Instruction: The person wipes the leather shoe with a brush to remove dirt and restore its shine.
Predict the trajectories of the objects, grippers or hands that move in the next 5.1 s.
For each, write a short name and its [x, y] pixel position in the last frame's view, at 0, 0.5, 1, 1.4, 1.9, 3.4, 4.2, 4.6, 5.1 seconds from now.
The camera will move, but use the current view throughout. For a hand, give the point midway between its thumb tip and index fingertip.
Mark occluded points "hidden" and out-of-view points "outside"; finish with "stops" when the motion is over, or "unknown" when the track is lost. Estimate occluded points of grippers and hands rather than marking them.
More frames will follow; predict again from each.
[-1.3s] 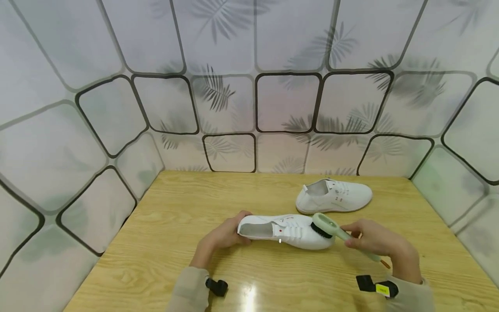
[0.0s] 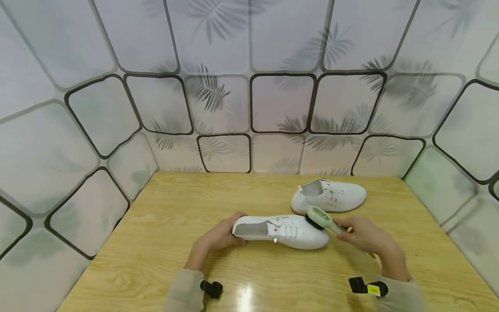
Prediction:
pale green shoe brush: [334, 228] [326, 228] [330, 233] [329, 230] [342, 236] [355, 234] [341, 235] [343, 235] [345, 240]
right hand: [332, 229] [325, 230] [329, 235] [329, 232] [342, 237] [341, 237] [334, 244] stops

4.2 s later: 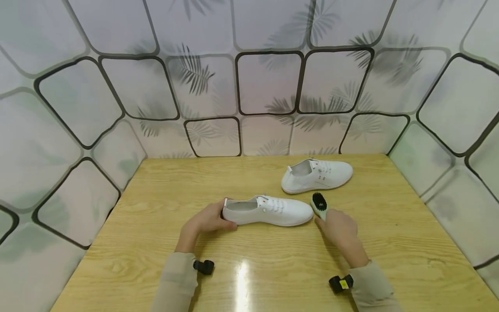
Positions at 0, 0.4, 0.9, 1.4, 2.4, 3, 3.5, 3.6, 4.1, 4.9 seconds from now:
white lace-up shoe: [268, 211] [268, 212] [267, 212] [263, 214] [212, 206] [189, 196] [185, 189] stops
pale green shoe brush: [324, 217] [326, 217] [328, 222] [331, 228] stops
left hand: [238, 214] [237, 215] [235, 215] [230, 222] [202, 236] [186, 225] [181, 216] [180, 214] [180, 233] [218, 215]
right hand: [321, 222] [322, 223] [320, 220] [295, 220] [225, 198] [197, 202] [192, 206] [192, 206] [204, 202] [242, 198]

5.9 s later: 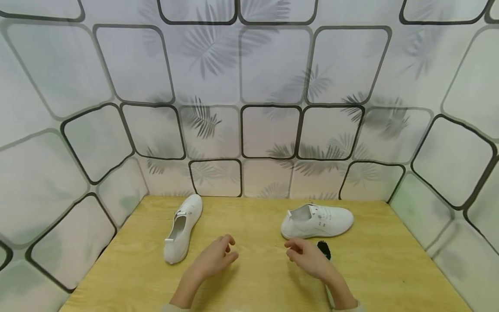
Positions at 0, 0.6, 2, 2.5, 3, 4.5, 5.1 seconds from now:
white lace-up shoe: [317, 222] [317, 222] [310, 222] [296, 225] [285, 230] [268, 243] [266, 241]
pale green shoe brush: [326, 258] [326, 258] [332, 273] [330, 272] [326, 274] [323, 274] [324, 270]
left hand: [237, 250] [262, 231] [283, 226] [269, 232] [258, 236] [237, 249] [234, 246]
right hand: [285, 248] [309, 258] [326, 268] stops

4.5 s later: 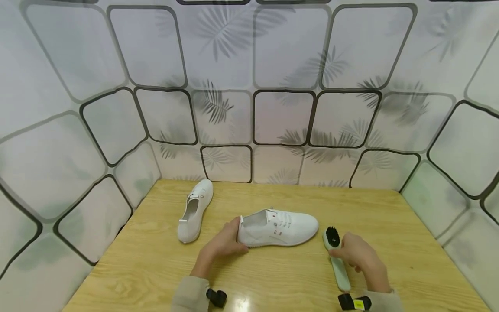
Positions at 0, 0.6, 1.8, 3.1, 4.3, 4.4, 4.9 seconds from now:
pale green shoe brush: [337, 257] [337, 256] [338, 251] [298, 226] [269, 233] stops
left hand: [247, 233] [245, 231] [245, 221] stops
right hand: [335, 255] [334, 255] [337, 255] [297, 228] [266, 233] stops

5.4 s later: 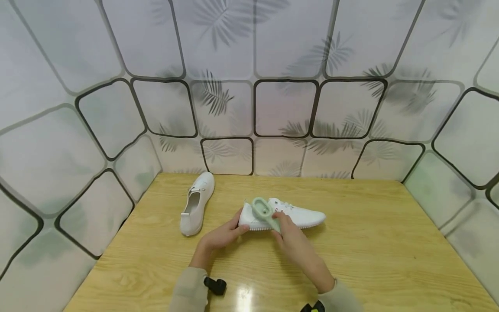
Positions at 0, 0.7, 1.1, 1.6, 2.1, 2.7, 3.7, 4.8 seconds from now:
pale green shoe brush: [274, 224] [274, 230] [267, 231] [270, 229] [273, 229] [268, 228] [269, 229] [275, 228]

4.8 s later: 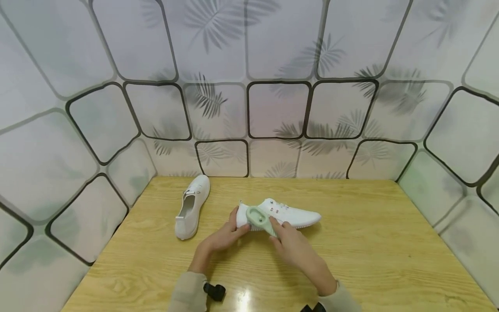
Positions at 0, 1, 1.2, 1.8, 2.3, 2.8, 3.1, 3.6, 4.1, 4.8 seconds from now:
pale green shoe brush: [270, 229] [282, 225] [275, 225] [277, 229] [282, 226] [284, 226] [283, 223] [285, 224] [285, 227] [291, 224]
right hand: [271, 227] [278, 224] [275, 223] [278, 227] [282, 225] [283, 224] [283, 221] [285, 222] [285, 224] [289, 221]

